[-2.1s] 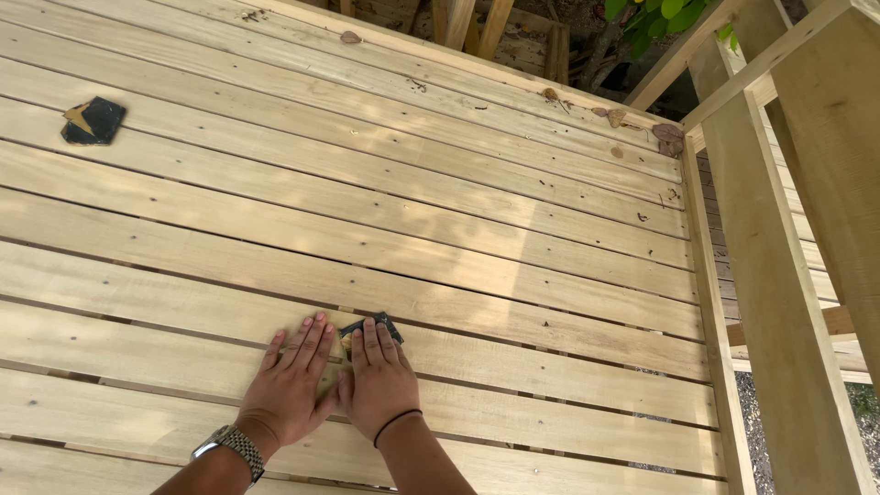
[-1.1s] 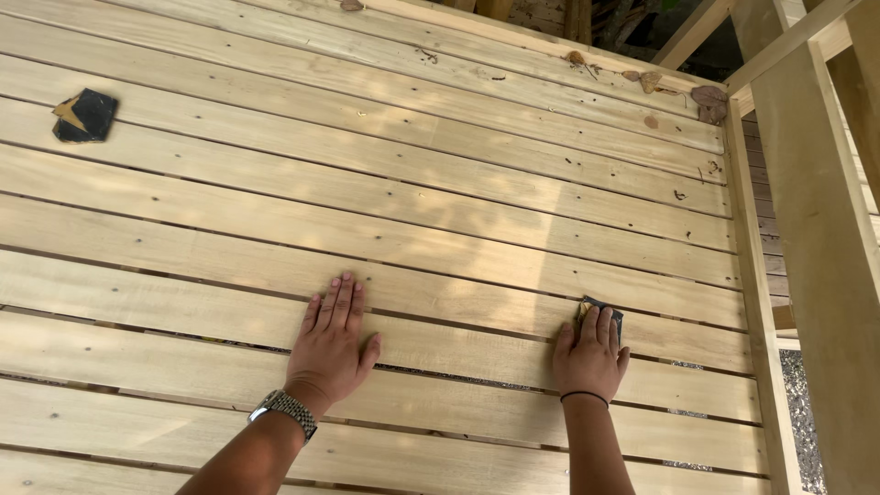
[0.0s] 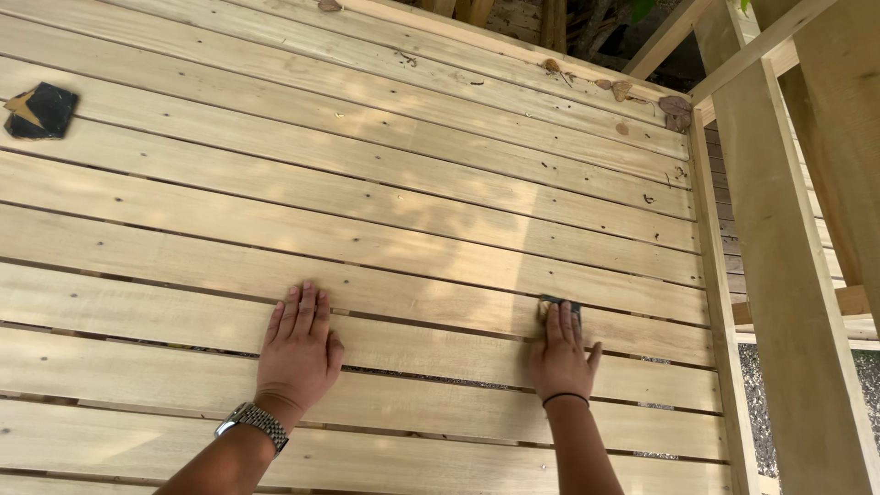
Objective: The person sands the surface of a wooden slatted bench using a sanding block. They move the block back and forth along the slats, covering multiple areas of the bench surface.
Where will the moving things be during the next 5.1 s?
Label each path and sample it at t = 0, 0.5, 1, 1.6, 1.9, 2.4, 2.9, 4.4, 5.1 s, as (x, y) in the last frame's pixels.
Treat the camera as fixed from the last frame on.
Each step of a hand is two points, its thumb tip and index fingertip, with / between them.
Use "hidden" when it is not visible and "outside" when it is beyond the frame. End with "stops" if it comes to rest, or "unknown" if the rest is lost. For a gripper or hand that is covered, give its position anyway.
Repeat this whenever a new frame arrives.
folded black sandpaper pad: (560, 315) (449, 311) (411, 311) (529, 321) (683, 339) (606, 328) (488, 323) (646, 349) (612, 335)
left hand: (332, 335)/(319, 294) (360, 336)/(357, 290) (378, 347)/(375, 295) (371, 331)/(342, 279) (348, 314)/(297, 282) (356, 319)/(309, 284) (374, 353)/(356, 297) (375, 334)/(364, 287) (380, 335)/(370, 287)
right hand: (541, 339)/(552, 304) (437, 348)/(443, 311) (392, 344)/(404, 309) (509, 343)/(526, 317) (663, 346)/(679, 328) (586, 346)/(602, 324) (468, 350)/(488, 319) (625, 354)/(642, 338) (579, 345)/(609, 328)

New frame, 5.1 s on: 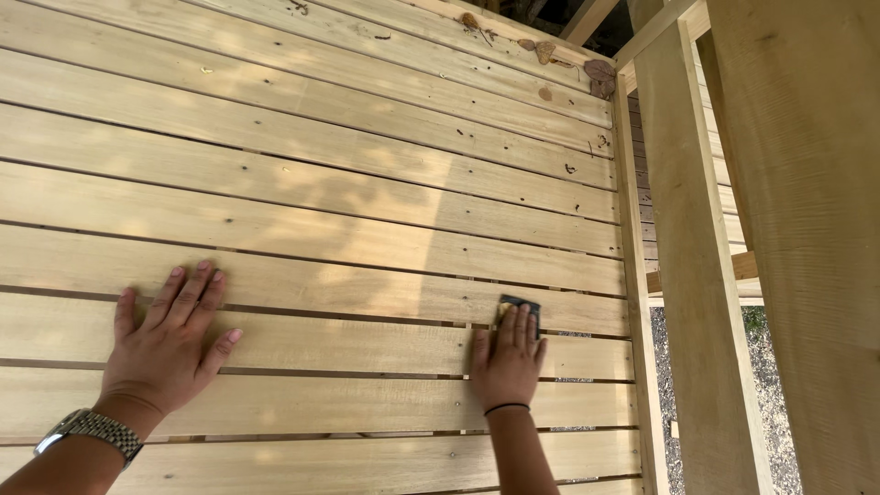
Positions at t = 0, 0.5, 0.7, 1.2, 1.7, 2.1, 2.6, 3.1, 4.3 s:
folded black sandpaper pad: (517, 315) (589, 314) (359, 306) (400, 293) (394, 308) (12, 253) outside (185, 286) outside
left hand: (234, 334)/(220, 278) (235, 333)/(215, 273) (231, 332)/(198, 271) (196, 341)/(174, 286) outside outside outside outside outside
right hand: (481, 329)/(516, 307) (554, 306)/(590, 295) (335, 345)/(370, 303) (358, 308)/(402, 280) (354, 310)/(397, 288) outside/(18, 251) outside (129, 293)/(202, 268) outside

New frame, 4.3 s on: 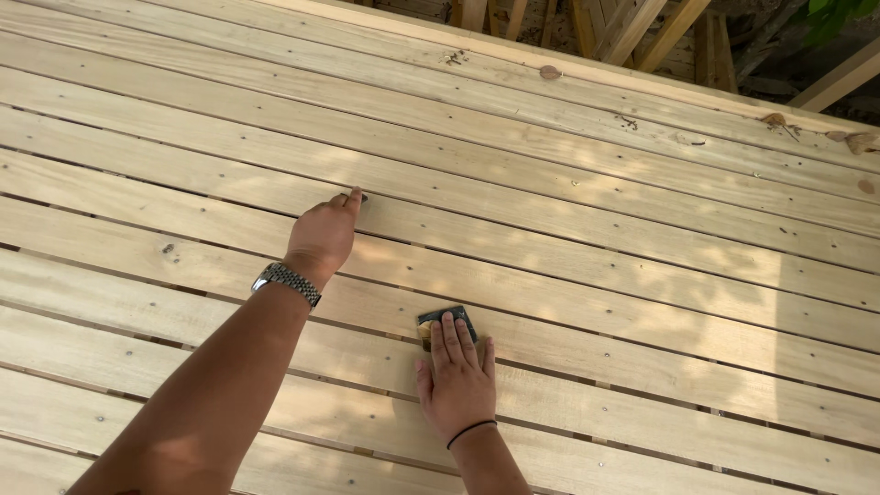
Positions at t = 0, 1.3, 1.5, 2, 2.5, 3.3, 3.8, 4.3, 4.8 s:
folded black sandpaper pad: (445, 327) (599, 351) (652, 364) (689, 380) (752, 417) (656, 385) (703, 385) (857, 421) outside
torn black sandpaper with tan streak: (351, 205) (396, 304) (398, 305) (434, 318) (372, 312) (558, 360) (611, 361) (652, 364) (659, 379)
left hand: (340, 221)/(353, 191) (413, 349)/(410, 309) (425, 357)/(421, 314) (461, 365)/(457, 321) (414, 354)/(400, 317) (606, 415)/(600, 373) (677, 419)/(666, 374) (731, 423)/(713, 380) (739, 449)/(729, 398)
right hand: (423, 363)/(442, 328) (580, 377)/(601, 341) (620, 367)/(654, 343) (658, 379)/(692, 362) (719, 418)/(748, 395) (639, 418)/(649, 382) (685, 417)/(697, 376) (827, 435)/(850, 404) outside

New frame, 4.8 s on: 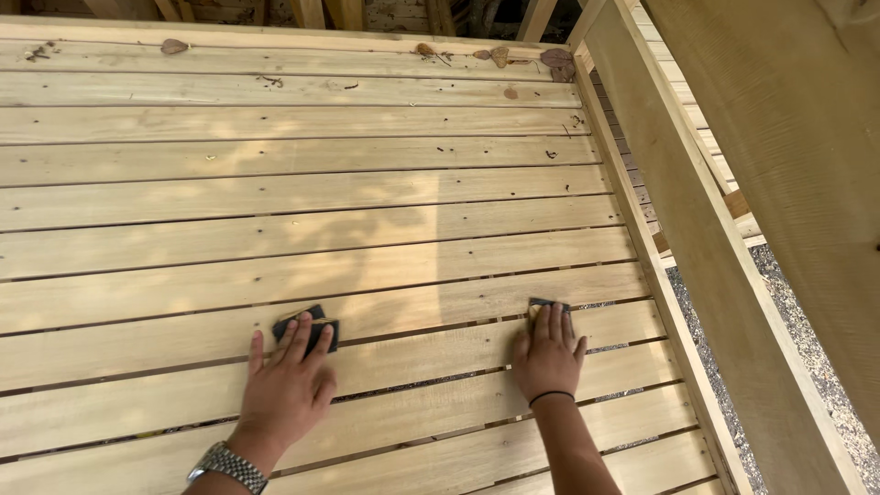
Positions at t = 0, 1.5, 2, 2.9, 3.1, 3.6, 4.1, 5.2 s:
folded black sandpaper pad: (549, 318) (580, 335) (533, 342) (330, 374) (333, 375) (183, 413) (136, 434) (133, 449)
torn black sandpaper with tan streak: (307, 330) (296, 380) (211, 406) (187, 415) (57, 439) (3, 478) outside outside
left hand: (330, 374)/(327, 328) (316, 425)/(316, 373) (240, 447)/(232, 401) (227, 458)/(211, 403) (96, 480)/(92, 425) outside/(44, 462) outside outside
right hand: (525, 331)/(549, 304) (556, 350)/(578, 318) (476, 360)/(486, 328) (304, 411)/(334, 365) (312, 413)/(335, 364) (165, 463)/(194, 404) (90, 487)/(149, 423) (108, 494)/(163, 432)

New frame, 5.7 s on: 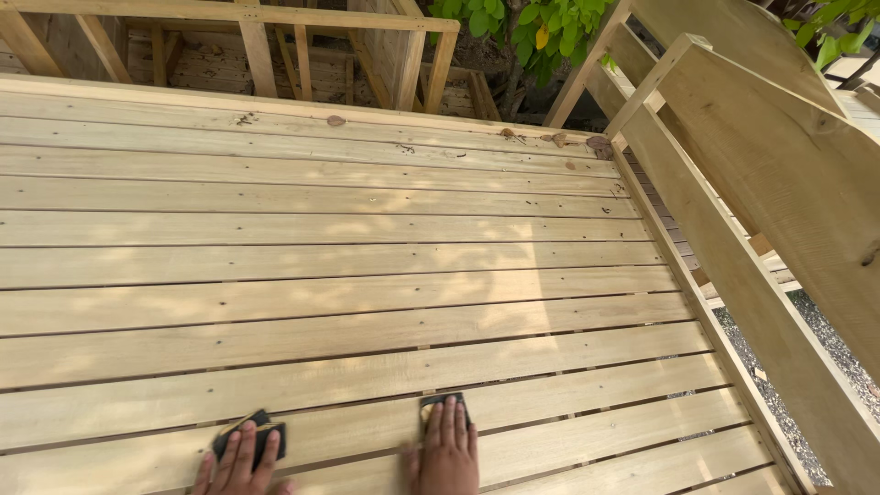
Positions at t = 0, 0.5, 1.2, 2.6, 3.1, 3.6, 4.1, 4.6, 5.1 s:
folded black sandpaper pad: (444, 412) (521, 415) (480, 428) (597, 387) (584, 384) (609, 377) (672, 342) (679, 303) (685, 289)
torn black sandpaper with tan streak: (250, 437) (192, 463) (364, 442) (447, 406) (540, 391) (550, 384) (557, 323) (562, 313) (559, 310)
left hand: (297, 474)/(276, 425) (249, 494)/(230, 452) (387, 479)/(375, 435) (463, 434)/(455, 402) (538, 397)/(538, 377) (561, 403)/(564, 381) (574, 354)/(570, 323) (577, 347)/(574, 313) (578, 344)/(572, 309)
right hand: (418, 437)/(448, 408) (483, 435)/(513, 407) (460, 461)/(486, 424) (594, 411)/(597, 383) (595, 397)/(612, 367) (622, 384)/(643, 361) (647, 356)/(668, 343) (649, 313)/(668, 300) (658, 294)/(677, 284)

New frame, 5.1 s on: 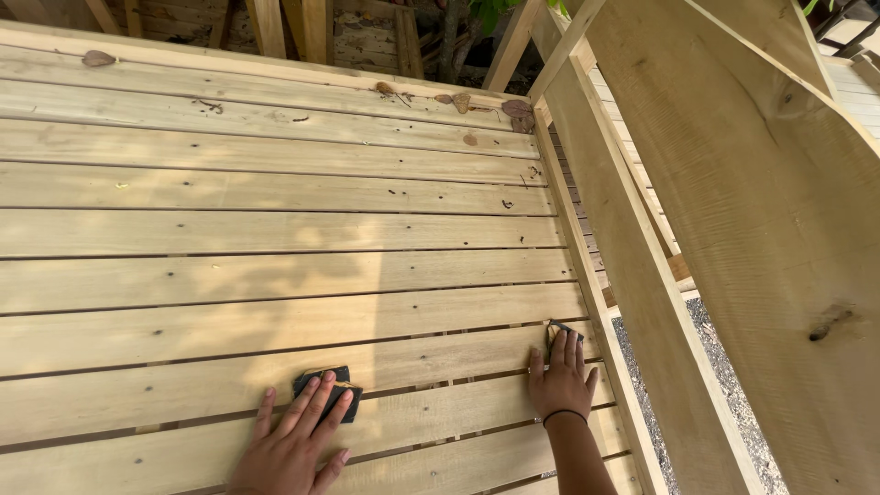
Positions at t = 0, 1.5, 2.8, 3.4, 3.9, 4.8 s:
folded black sandpaper pad: (564, 338) (579, 346) (396, 318) (381, 319) (420, 313) (502, 298)
torn black sandpaper with tan streak: (327, 393) (330, 388) (325, 388) (354, 371) (374, 323) (243, 310)
left hand: (348, 450)/(345, 393) (349, 447)/(348, 390) (346, 446)/(341, 387) (367, 425)/(361, 373) (386, 364)/(381, 323) (284, 350)/(275, 309)
right hand: (523, 345)/(558, 327) (547, 356)/(582, 337) (383, 347)/(414, 309) (384, 351)/(406, 314) (416, 343)/(432, 306) (468, 317)/(490, 287)

